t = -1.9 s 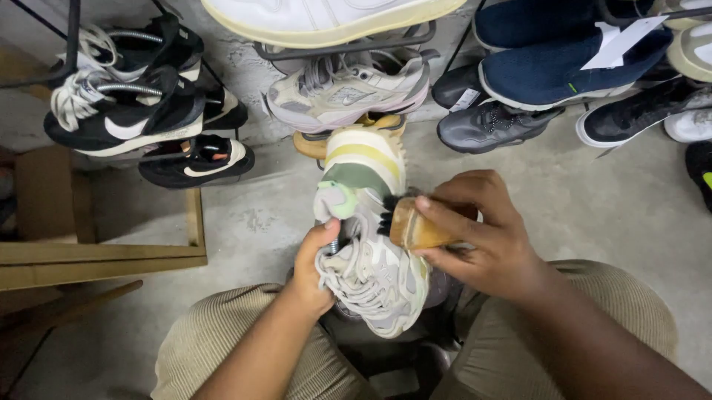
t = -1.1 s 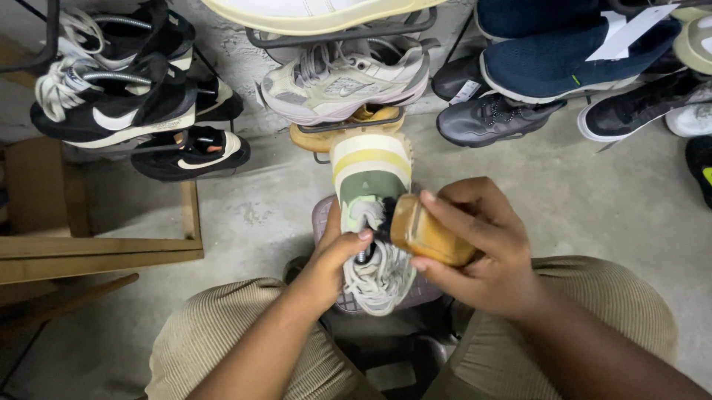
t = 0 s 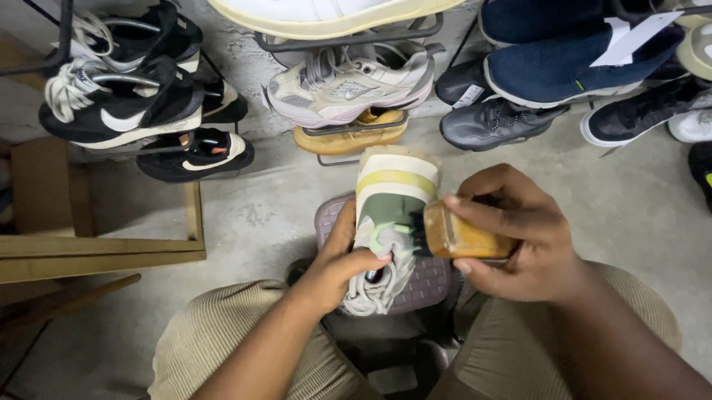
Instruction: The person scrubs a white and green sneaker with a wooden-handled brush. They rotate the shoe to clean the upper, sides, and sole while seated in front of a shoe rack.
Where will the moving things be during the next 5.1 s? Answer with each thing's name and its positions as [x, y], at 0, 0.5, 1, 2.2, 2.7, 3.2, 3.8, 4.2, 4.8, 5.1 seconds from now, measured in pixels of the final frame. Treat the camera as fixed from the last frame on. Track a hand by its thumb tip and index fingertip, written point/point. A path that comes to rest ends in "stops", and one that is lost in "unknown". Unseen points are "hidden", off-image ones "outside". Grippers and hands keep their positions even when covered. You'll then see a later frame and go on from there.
white and green sneaker: [389, 230] [390, 228] [387, 230] [367, 274] [380, 264] [383, 254] [382, 252] stops
wooden shoe brush: [464, 232] [468, 227] [463, 206] [463, 218] [467, 209] [458, 203] [447, 212] [439, 225] [457, 218] [460, 209]
left hand: [384, 257]/[382, 197] [390, 258]/[383, 206] [384, 252]/[383, 196] [342, 190]/[398, 211] [349, 209]/[396, 220] [360, 210]/[403, 214] [357, 206]/[409, 219] [356, 206]/[407, 213] [366, 217]/[381, 201] [372, 220]/[381, 200]
right hand: [458, 262]/[452, 202] [465, 253]/[452, 193] [456, 231]/[459, 167] [452, 240]/[448, 197] [450, 230]/[458, 175] [442, 221]/[453, 165] [429, 232]/[444, 174] [422, 254]/[438, 189] [448, 240]/[445, 177] [453, 230]/[447, 170]

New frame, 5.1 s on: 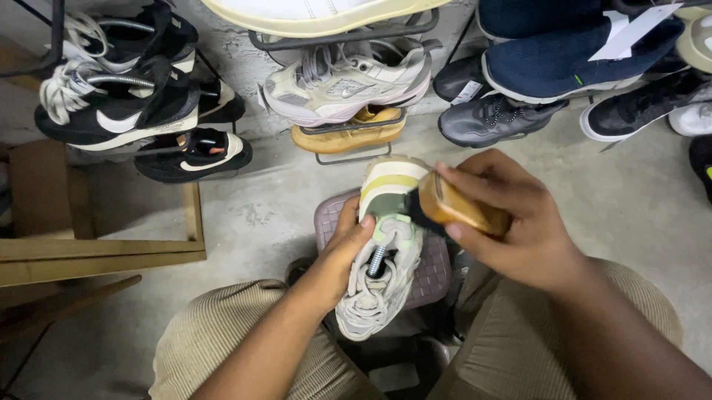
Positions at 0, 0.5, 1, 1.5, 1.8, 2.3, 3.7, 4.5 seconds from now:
white and green sneaker: [385, 247] [383, 248] [382, 257] [380, 258] [383, 266] [386, 271] [381, 260] [378, 258]
wooden shoe brush: [458, 207] [450, 214] [444, 217] [440, 214] [434, 213] [432, 226] [427, 226] [408, 220]
left hand: [370, 218]/[380, 198] [357, 211]/[384, 204] [332, 200]/[377, 204] [336, 195]/[392, 202] [337, 191]/[400, 200] [353, 202]/[411, 216] [335, 191]/[390, 191] [330, 192]/[397, 191]
right hand: [451, 227]/[444, 168] [438, 234]/[443, 175] [429, 242]/[439, 182] [422, 235]/[432, 181] [417, 235]/[429, 180] [417, 248]/[428, 193] [413, 247]/[416, 195] [426, 213]/[396, 220]

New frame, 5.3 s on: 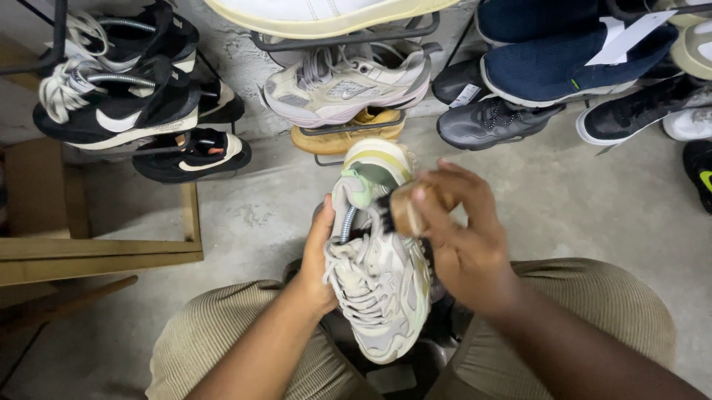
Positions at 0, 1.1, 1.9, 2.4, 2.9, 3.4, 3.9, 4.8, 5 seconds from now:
wooden shoe brush: [416, 207] [431, 181] [434, 186] [431, 183] [402, 239] [425, 184] [412, 220] [427, 203] [441, 170]
left hand: [332, 197]/[376, 192] [358, 212]/[393, 206] [361, 211]/[388, 195] [345, 212]/[395, 214] [337, 203]/[396, 202] [329, 203]/[389, 201] [328, 202]/[389, 200] [333, 205]/[395, 207] [334, 202]/[397, 206]
right hand: [415, 214]/[417, 195] [443, 198]/[451, 152] [452, 199]/[454, 154] [447, 199]/[446, 165] [403, 266]/[390, 263] [437, 200]/[448, 157] [410, 235]/[409, 220] [425, 207]/[434, 199] [453, 191]/[460, 153]

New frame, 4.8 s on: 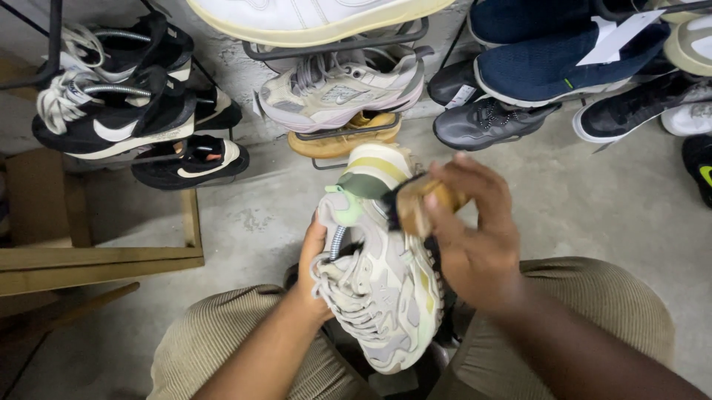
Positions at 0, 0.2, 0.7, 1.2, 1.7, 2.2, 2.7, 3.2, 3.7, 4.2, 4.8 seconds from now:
white and green sneaker: [378, 261] [377, 259] [375, 261] [382, 263] [380, 261] [375, 267] [372, 259] [370, 260] [371, 260] [366, 256] [364, 255]
wooden shoe brush: [421, 204] [434, 171] [396, 236] [410, 224] [428, 176] [421, 202] [416, 228] [415, 240] [428, 243] [435, 241] [402, 261]
left hand: [328, 208]/[390, 209] [329, 205]/[392, 207] [332, 209]/[395, 215] [352, 212]/[396, 204] [349, 214]/[399, 221] [337, 202]/[383, 199] [327, 196]/[386, 191] [322, 197]/[385, 200] [320, 194]/[381, 195] [319, 194]/[374, 189] [324, 191]/[386, 198]
right hand: [419, 208]/[427, 201] [447, 191]/[452, 153] [379, 271]/[387, 261] [389, 245]/[408, 232] [446, 188]/[438, 160] [411, 227]/[418, 178] [407, 252]/[403, 208] [408, 263]/[402, 218] [421, 270]/[411, 226] [433, 274]/[414, 227] [393, 290]/[395, 279]

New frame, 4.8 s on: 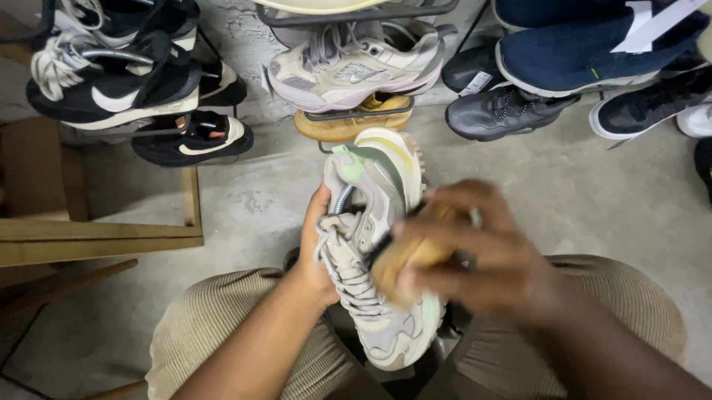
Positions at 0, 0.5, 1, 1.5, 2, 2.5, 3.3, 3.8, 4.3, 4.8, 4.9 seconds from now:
white and green sneaker: [374, 244] [383, 258] [340, 221] [340, 231] [342, 227] [348, 226] [362, 227] [366, 249] [373, 243] [380, 254] [378, 244]
wooden shoe brush: [416, 253] [420, 180] [372, 340] [409, 285] [391, 274] [365, 338] [374, 315] [420, 210] [386, 281] [417, 231] [400, 262]
left hand: [335, 177]/[399, 187] [339, 184]/[396, 188] [306, 168]/[364, 169] [304, 166]/[361, 169] [303, 164]/[359, 169] [309, 162]/[363, 170] [322, 167]/[375, 180] [327, 171]/[376, 184] [332, 179]/[405, 199] [343, 180]/[401, 178] [344, 180]/[406, 200]
right hand: [405, 283]/[409, 272] [439, 194]/[432, 163] [368, 389]/[349, 394] [406, 312]/[399, 282] [384, 300]/[383, 291] [355, 395]/[345, 394] [360, 354]/[350, 360] [432, 210]/[422, 200] [371, 321]/[367, 314] [414, 238]/[415, 232] [379, 294]/[384, 288]

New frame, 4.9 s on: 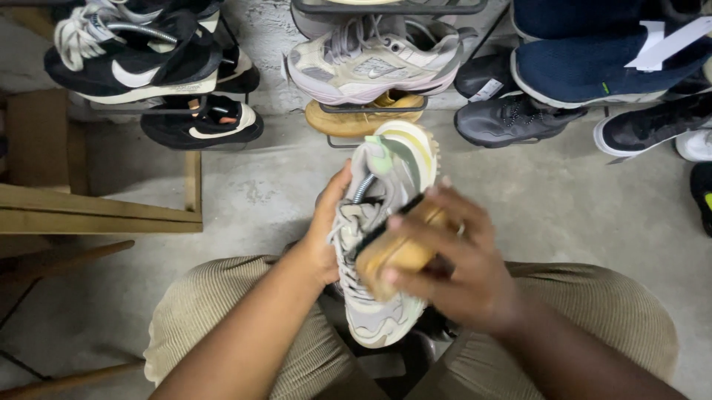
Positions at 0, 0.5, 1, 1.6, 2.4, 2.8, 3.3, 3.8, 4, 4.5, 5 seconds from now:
white and green sneaker: [382, 228] [381, 234] [382, 228] [393, 234] [376, 279] [351, 257] [363, 207] [364, 163] [347, 156] [381, 247] [385, 261]
wooden shoe brush: [403, 244] [426, 187] [399, 247] [421, 235] [491, 170] [488, 171] [500, 146] [496, 146] [468, 165] [428, 219] [431, 228]
left hand: [352, 162]/[412, 186] [347, 166]/[400, 180] [352, 169]/[420, 190] [373, 179]/[434, 202] [366, 166]/[407, 179] [332, 157]/[376, 155] [285, 164]/[331, 144] [247, 178]/[292, 143] [272, 164]/[260, 144] [357, 166]/[378, 173] [380, 176]/[368, 173]
right hand: [380, 276]/[387, 267] [468, 200]/[428, 183] [383, 279]/[381, 269] [408, 258]/[412, 247] [513, 174]/[473, 127] [455, 219]/[439, 161] [461, 193]/[472, 142] [453, 178]/[476, 146] [437, 193]/[455, 159] [421, 252]/[419, 186] [419, 257]/[409, 199]

